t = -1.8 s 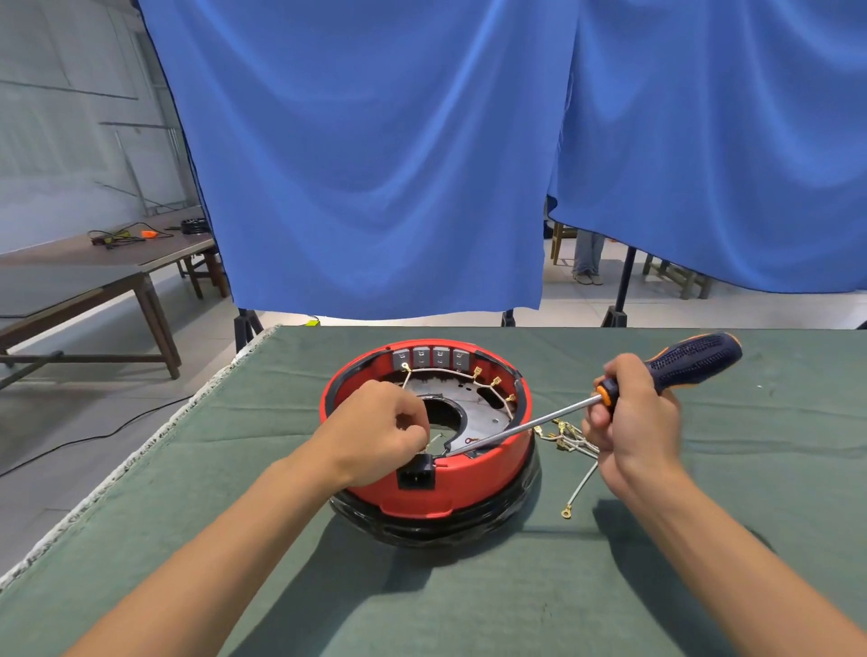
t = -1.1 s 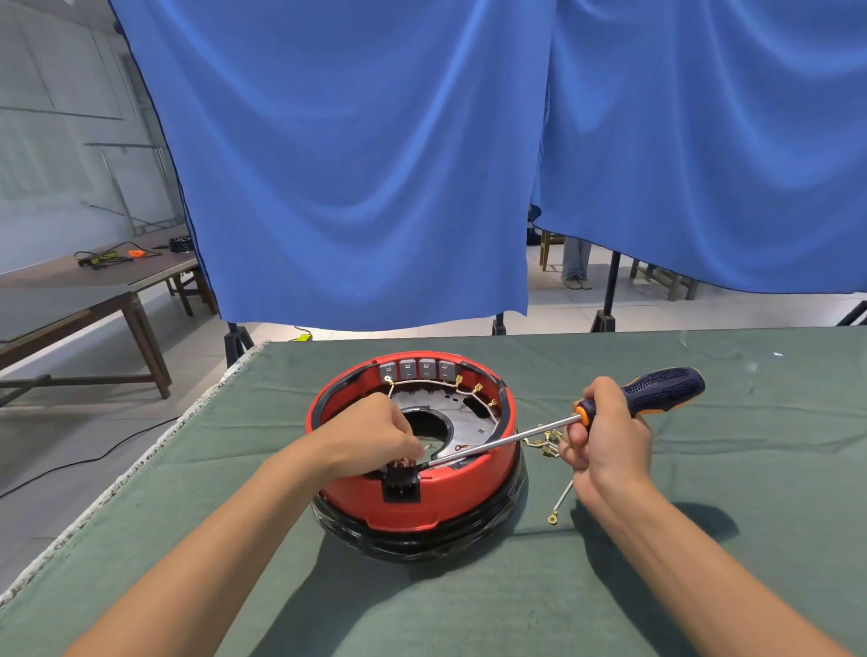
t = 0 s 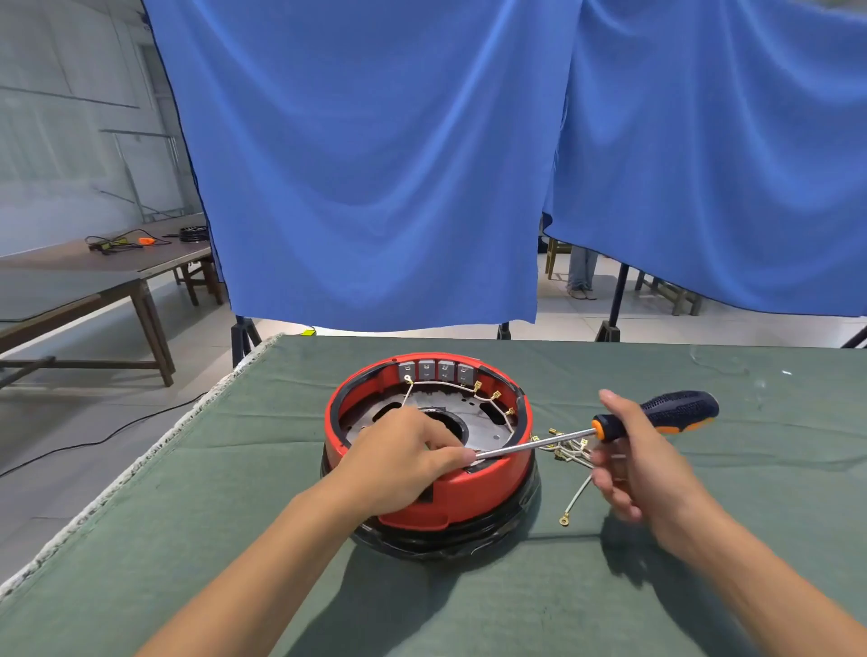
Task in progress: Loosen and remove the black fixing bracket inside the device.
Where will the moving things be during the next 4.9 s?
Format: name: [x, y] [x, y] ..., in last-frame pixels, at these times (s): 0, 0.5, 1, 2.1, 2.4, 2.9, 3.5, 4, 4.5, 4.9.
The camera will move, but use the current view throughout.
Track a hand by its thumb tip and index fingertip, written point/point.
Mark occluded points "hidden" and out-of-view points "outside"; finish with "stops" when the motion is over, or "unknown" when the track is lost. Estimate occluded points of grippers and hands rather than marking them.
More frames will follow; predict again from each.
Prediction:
screwdriver with navy and orange handle: [595, 431] [584, 435] [594, 456] [584, 439] [591, 443] [587, 437] [599, 451] [590, 438] [570, 432] [572, 433]
left hand: [476, 446]/[461, 466] [473, 446]/[460, 478] [414, 395]/[422, 418] [432, 493]/[426, 475] [432, 494]/[427, 472] [434, 495]/[429, 477] [433, 494]/[433, 473] [435, 462]/[426, 477] [425, 431]/[405, 461] [412, 413]/[414, 459]
right hand: [595, 394]/[597, 454] [561, 448]/[559, 429] [567, 459]/[570, 459] [573, 443]/[562, 440] [585, 457]/[571, 444] [573, 444]/[572, 440] [581, 472]/[587, 458] [557, 438]/[586, 442] [548, 432]/[570, 434] [548, 435]/[573, 439]

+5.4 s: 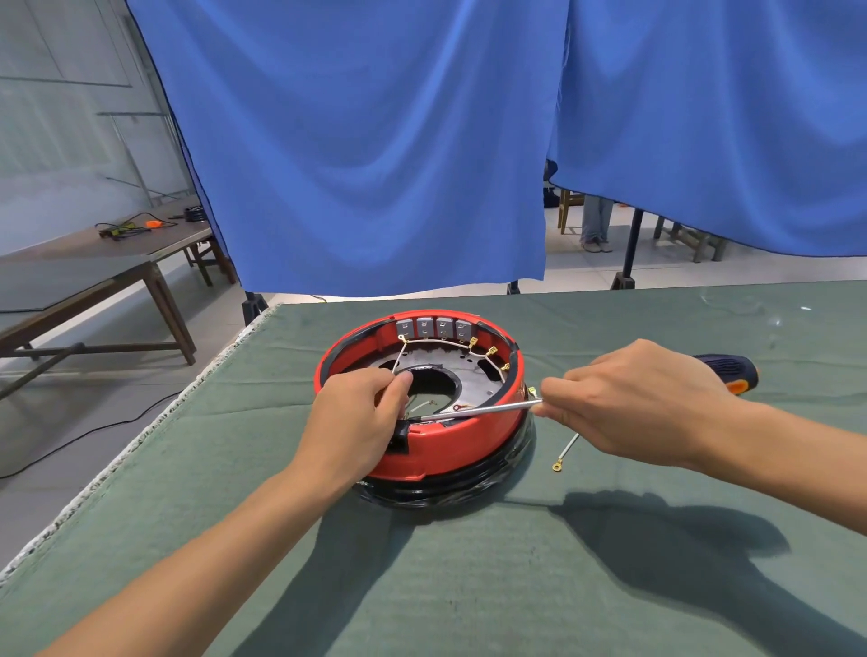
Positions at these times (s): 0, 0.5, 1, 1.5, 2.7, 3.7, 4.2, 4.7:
screwdriver with navy and orange handle: [583, 397] [572, 393] [564, 386] [584, 403] [566, 391] [586, 413] [562, 384] [552, 386]
left hand: [404, 368]/[398, 413] [397, 410]/[386, 415] [404, 413]/[391, 419] stops
right hand: [541, 412]/[565, 408] [538, 395]/[573, 401] [536, 393]/[572, 400] [527, 413]/[564, 409] [539, 402]/[559, 402] [526, 420]/[568, 415] [524, 389]/[551, 387] [526, 388]/[552, 388]

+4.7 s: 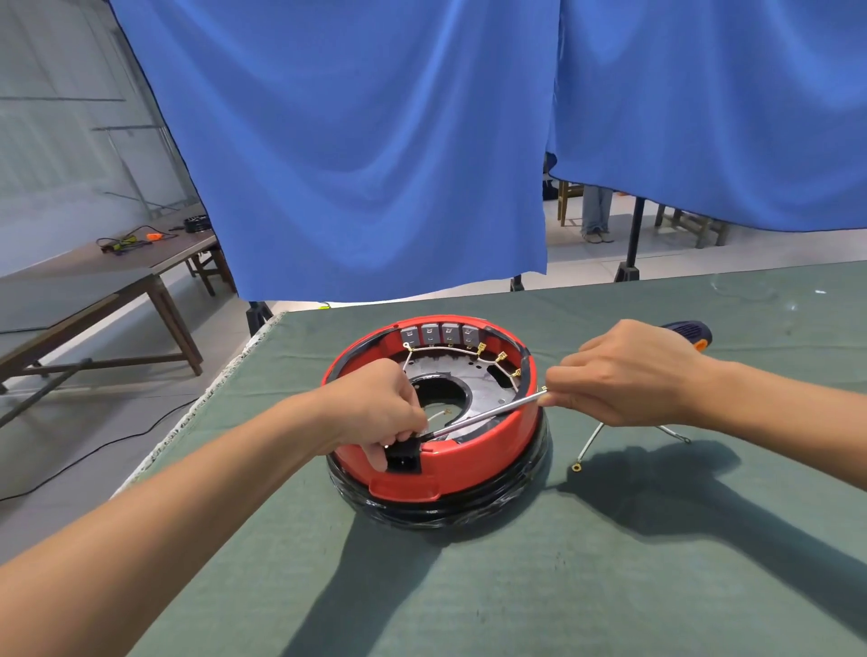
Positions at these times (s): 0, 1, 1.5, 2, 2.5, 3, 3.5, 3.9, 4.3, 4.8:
screwdriver with navy and orange handle: [569, 386] [592, 400] [594, 399] [591, 393] [618, 420] [595, 381] [588, 352] [520, 366] [531, 379] [562, 393]
round red and black cooker body: [435, 420] [435, 420] [437, 421] [436, 420] [436, 421] [440, 422] [445, 462] [438, 491] [393, 535] [372, 553]
left hand: [421, 422]/[409, 438] [419, 422]/[409, 438] [421, 424]/[407, 438] [420, 425]/[411, 439] [418, 419]/[410, 435] [402, 410]/[387, 422] [357, 436]/[392, 410] [314, 437]/[333, 419] [364, 407]/[395, 363] [386, 413]/[369, 428]
right hand: [543, 389]/[568, 387] [555, 403]/[598, 409] [565, 414]/[581, 401] [560, 412]/[580, 401] [549, 433]/[603, 427] [564, 386]/[593, 394] [552, 348]/[583, 368] [479, 366]/[519, 381] [495, 386]/[541, 396] [513, 406]/[564, 399]

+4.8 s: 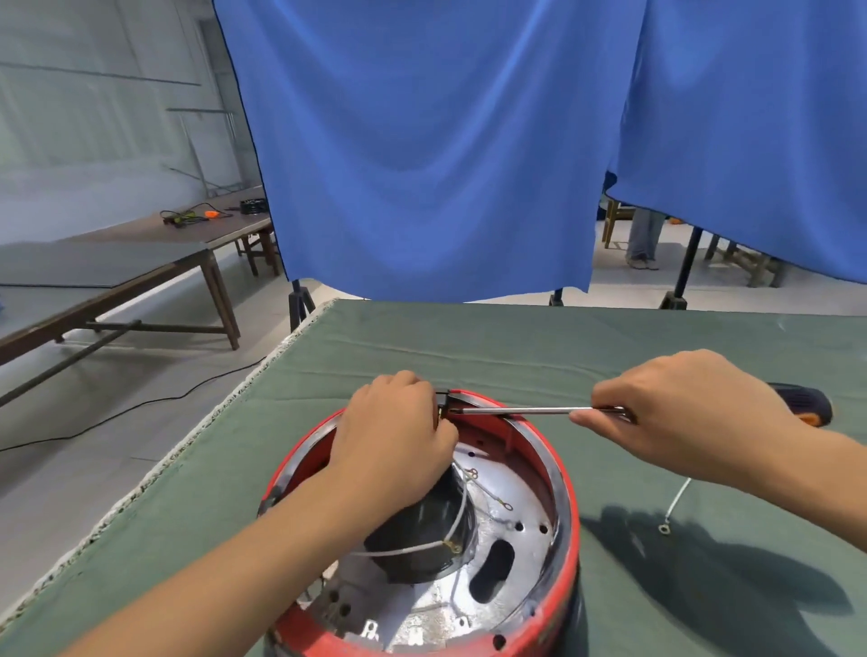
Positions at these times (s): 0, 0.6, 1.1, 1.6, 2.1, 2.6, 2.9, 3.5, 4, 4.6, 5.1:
screwdriver with navy and orange handle: [630, 410] [633, 425] [629, 421] [614, 397] [630, 428] [614, 397] [614, 394] [625, 430] [649, 450] [631, 453] [638, 459]
right hand: [581, 416]/[627, 417] [558, 414]/[619, 426] [561, 415]/[610, 424] [573, 402]/[595, 404] [555, 420]/[604, 434] [565, 402]/[594, 405] [561, 396]/[592, 401] [550, 412]/[589, 428] [591, 458]/[630, 461] [581, 466]/[616, 465] [582, 472]/[619, 474]

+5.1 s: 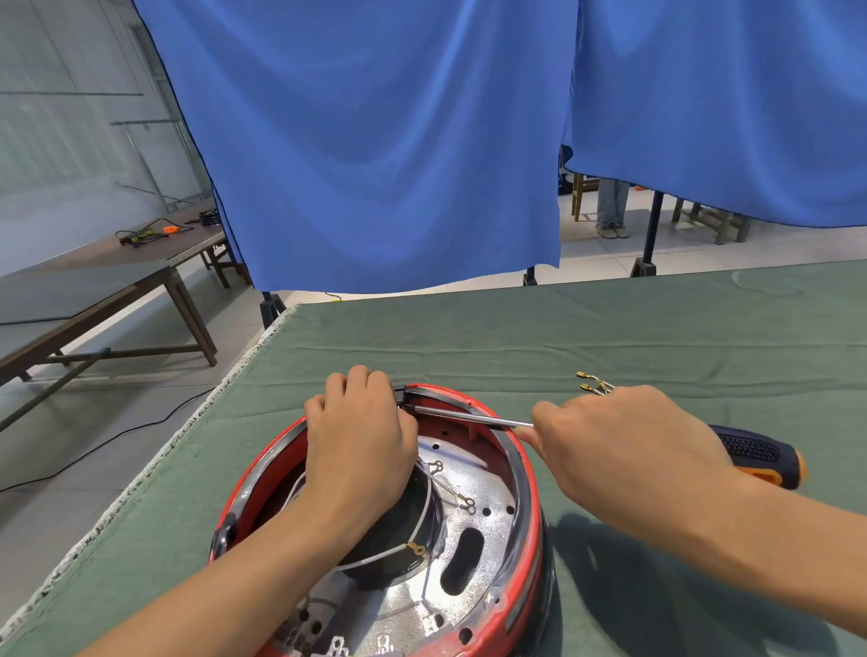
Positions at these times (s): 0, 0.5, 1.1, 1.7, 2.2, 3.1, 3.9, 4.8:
screwdriver with navy and orange handle: [596, 435] [591, 424] [570, 380] [583, 415] [594, 421] [585, 418] [576, 393] [584, 423]
right hand: [545, 454]/[577, 453] [527, 421]/[560, 432] [508, 388]/[548, 387] [507, 399]/[555, 415] [515, 417]/[559, 427] [510, 403]/[562, 421] [507, 389]/[551, 393] [538, 422]/[543, 432]

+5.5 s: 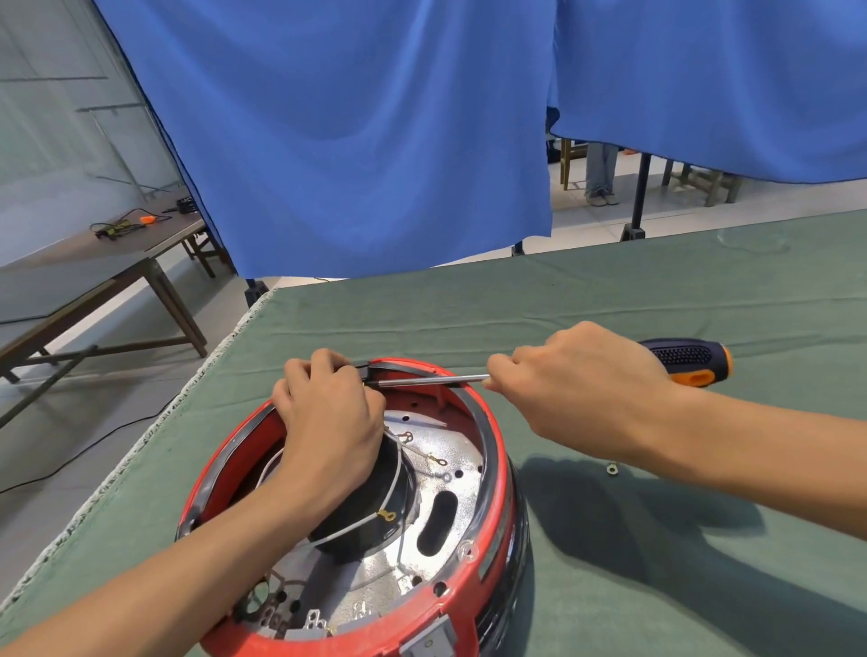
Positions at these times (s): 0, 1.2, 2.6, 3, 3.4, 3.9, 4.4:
screwdriver with navy and orange handle: [547, 374] [561, 348] [458, 315] [460, 325] [500, 337] [558, 373] [543, 377]
round red and black cooker body: [352, 512] [356, 508] [368, 491] [375, 490] [366, 481] [353, 487] [353, 482]
short white wire with ring terminal: [417, 452] [417, 452] [421, 333] [429, 353] [454, 357] stops
left hand: [354, 376]/[358, 397] [367, 372]/[363, 405] [324, 356]/[331, 368] [322, 385]/[323, 372] [341, 365]/[352, 366] [370, 368]/[360, 391] [346, 373]/[359, 395]
right hand: [506, 368]/[520, 379] [513, 349]/[551, 357] [431, 327]/[435, 334] [451, 324]/[454, 342] [453, 330]/[463, 344] [492, 366]/[550, 381] [477, 362]/[538, 376]

